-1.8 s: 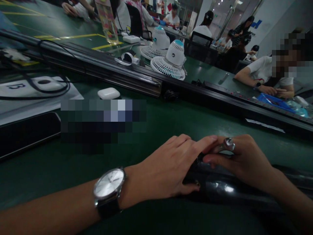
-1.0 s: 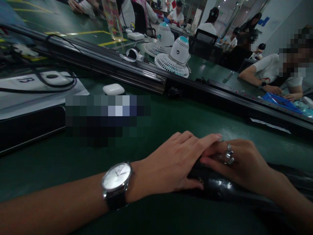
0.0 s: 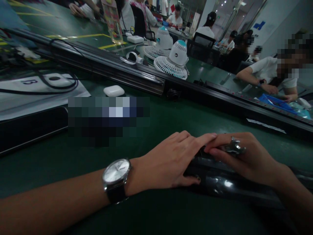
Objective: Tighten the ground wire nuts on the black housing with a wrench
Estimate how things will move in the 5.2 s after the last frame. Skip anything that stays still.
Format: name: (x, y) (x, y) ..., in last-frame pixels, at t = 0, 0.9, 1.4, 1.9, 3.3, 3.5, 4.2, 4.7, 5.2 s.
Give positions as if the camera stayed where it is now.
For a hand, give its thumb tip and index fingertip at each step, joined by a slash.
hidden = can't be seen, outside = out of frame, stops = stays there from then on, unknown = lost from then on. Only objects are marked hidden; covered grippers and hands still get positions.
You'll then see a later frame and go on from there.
small silver wrench: (224, 149) (219, 148) (219, 153) (218, 153) (222, 142) (223, 147) (220, 150) (222, 153) (225, 147)
left hand: (200, 185)/(214, 135) (197, 180)/(217, 134) (201, 190)/(218, 134) (198, 186)/(217, 135) (200, 183)/(221, 133) (200, 184)/(219, 132) (198, 182)/(219, 135) stops
right hand: (212, 154)/(208, 156) (204, 154)/(203, 156) (206, 158)/(201, 159) (203, 158)/(202, 156) (210, 146)/(213, 156) (208, 149)/(211, 155) (207, 154)/(207, 156) (209, 161)/(207, 160) (210, 147)/(215, 156)

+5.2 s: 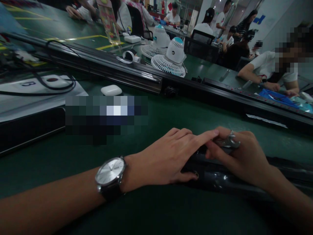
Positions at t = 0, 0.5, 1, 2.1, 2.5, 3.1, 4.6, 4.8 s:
small silver wrench: (222, 143) (216, 150) (215, 151) (213, 142) (217, 141) (214, 151) (219, 145) (216, 140)
left hand: (195, 178)/(216, 131) (198, 185)/(215, 130) (197, 178)/(215, 130) (195, 179)/(214, 125) (199, 180)/(218, 128) (199, 185)/(215, 129) stops
right hand: (207, 143)/(212, 152) (200, 149)/(206, 151) (199, 153)/(207, 156) (204, 150)/(206, 151) (201, 148)/(209, 149) (201, 160)/(199, 157) (207, 152)/(204, 152) (205, 147)/(207, 149)

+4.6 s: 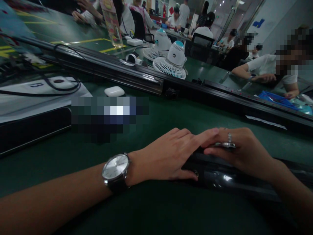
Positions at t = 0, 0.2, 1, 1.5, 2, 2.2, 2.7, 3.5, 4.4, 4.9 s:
small silver wrench: (218, 145) (216, 139) (212, 150) (214, 145) (214, 148) (216, 150) (216, 142) (219, 147) (218, 142) (213, 143)
left hand: (199, 182)/(216, 129) (198, 183)/(215, 129) (197, 181)/(214, 129) (199, 180)/(216, 128) (197, 180)/(217, 129) (191, 170)/(218, 131) (199, 183)/(219, 130) (199, 180)/(218, 130) (201, 186)/(218, 129) (199, 181)/(218, 130)
right hand: (207, 151)/(204, 151) (205, 147)/(207, 149) (199, 155)/(201, 155) (201, 148)/(204, 150) (201, 153)/(204, 153) (205, 154)/(202, 157) (203, 145)/(209, 151) (205, 153)/(208, 150) (208, 151)/(213, 150) (203, 150)/(203, 150)

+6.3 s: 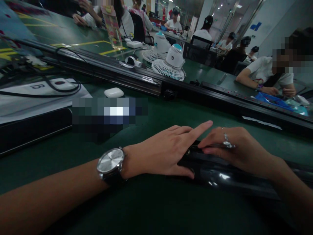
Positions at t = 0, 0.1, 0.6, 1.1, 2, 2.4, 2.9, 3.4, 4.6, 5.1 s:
small silver wrench: (218, 145) (215, 141) (213, 139) (207, 142) (208, 141) (205, 144) (210, 140) (205, 145) (209, 143) (208, 139)
left hand: (195, 179)/(210, 123) (196, 182)/(213, 124) (196, 183)/(214, 124) (195, 182)/(213, 130) (194, 172)/(211, 129) (193, 180)/(214, 129) (196, 186)/(213, 129) (193, 182)/(213, 129) (187, 170)/(216, 134) (197, 185)/(219, 125)
right hand: (207, 153)/(200, 151) (206, 148)/(202, 146) (201, 144)/(203, 147) (194, 146)/(200, 149) (198, 145)/(202, 150) (197, 147)/(201, 152) (200, 145)/(204, 149) (196, 147)/(204, 154) (202, 145)/(208, 151) (200, 141)/(207, 149)

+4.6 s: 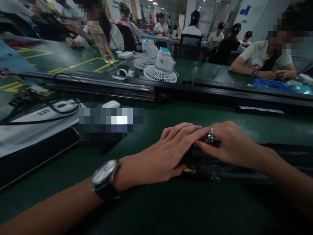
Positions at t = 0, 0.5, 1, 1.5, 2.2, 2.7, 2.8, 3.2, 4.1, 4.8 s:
small silver wrench: (205, 140) (204, 136) (202, 135) (201, 141) (200, 145) (204, 140) (203, 142) (204, 144) (205, 148) (205, 145)
left hand: (187, 169)/(207, 131) (199, 182)/(209, 122) (191, 173)/(202, 121) (199, 183)/(202, 119) (196, 179)/(197, 123) (197, 183)/(200, 124) (194, 179)/(200, 124) (195, 178)/(201, 127) (195, 174)/(205, 127) (188, 163)/(201, 130)
right hand: (199, 143)/(206, 148) (196, 140)/(204, 146) (195, 141)/(201, 146) (190, 147)/(193, 150) (190, 150)/(192, 150) (194, 146)/(194, 146) (193, 147)/(192, 148) (195, 147)/(193, 149) (195, 151)/(196, 155) (195, 148)/(193, 150)

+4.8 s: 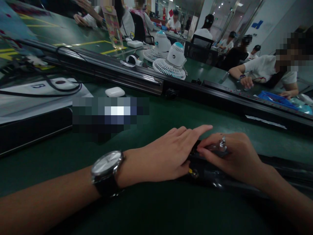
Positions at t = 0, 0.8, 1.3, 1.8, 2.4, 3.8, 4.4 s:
small silver wrench: (214, 148) (215, 146) (212, 150) (216, 146) (213, 145) (210, 146) (207, 146)
left hand: (191, 165)/(211, 131) (192, 165)/(211, 129) (190, 164)/(213, 130) (188, 161)/(211, 131) (190, 169)/(210, 131) (192, 171)/(190, 162) outside/(205, 184)

